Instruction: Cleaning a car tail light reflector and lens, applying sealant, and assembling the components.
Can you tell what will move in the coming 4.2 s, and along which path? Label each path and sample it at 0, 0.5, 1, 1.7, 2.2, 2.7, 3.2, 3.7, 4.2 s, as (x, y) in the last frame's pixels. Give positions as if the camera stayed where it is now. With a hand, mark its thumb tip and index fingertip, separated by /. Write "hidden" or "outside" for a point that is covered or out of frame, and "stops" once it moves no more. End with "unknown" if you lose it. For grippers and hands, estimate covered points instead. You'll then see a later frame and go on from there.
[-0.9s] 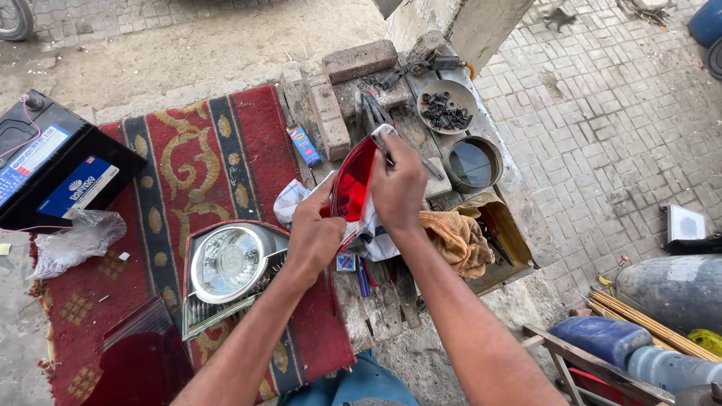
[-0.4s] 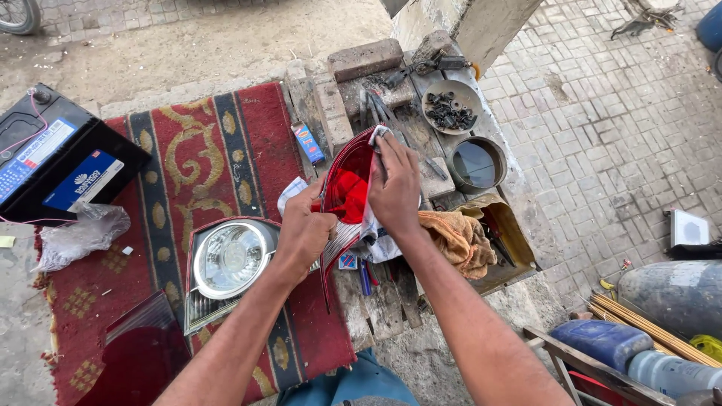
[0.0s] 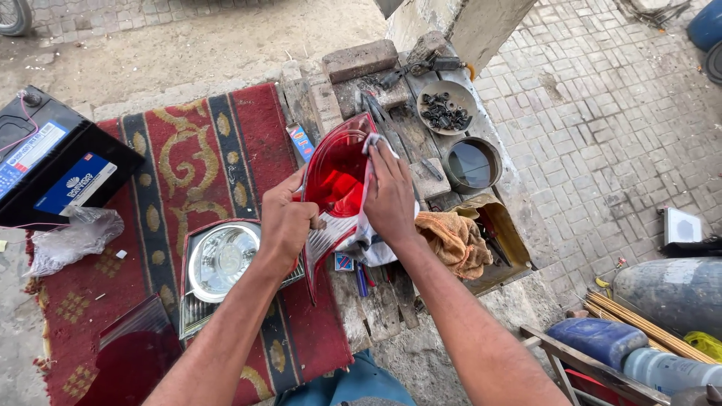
red and clear tail light lens: (338, 189) (332, 181) (326, 175) (324, 166) (331, 161) (343, 147) (341, 140) (353, 152) (357, 152)
white cloth with blue stripes: (370, 229) (364, 229) (359, 233) (360, 212) (360, 214) (353, 229) (372, 235) (362, 209) (359, 213)
left hand: (319, 221)/(320, 158) (305, 212)/(303, 149) (291, 202)/(288, 141) (290, 200)/(281, 139) (298, 195)/(291, 137) (305, 189)/(299, 130) (307, 182)/(295, 124) (316, 163)/(309, 150) (322, 158)/(316, 147)
right hand: (372, 175)/(369, 147) (371, 187)/(372, 157) (351, 203)/(347, 196) (343, 220)/(337, 190) (351, 223)/(337, 200) (335, 243)/(328, 243) (422, 232)/(414, 209) (339, 222)/(327, 203) (340, 228)/(329, 200)

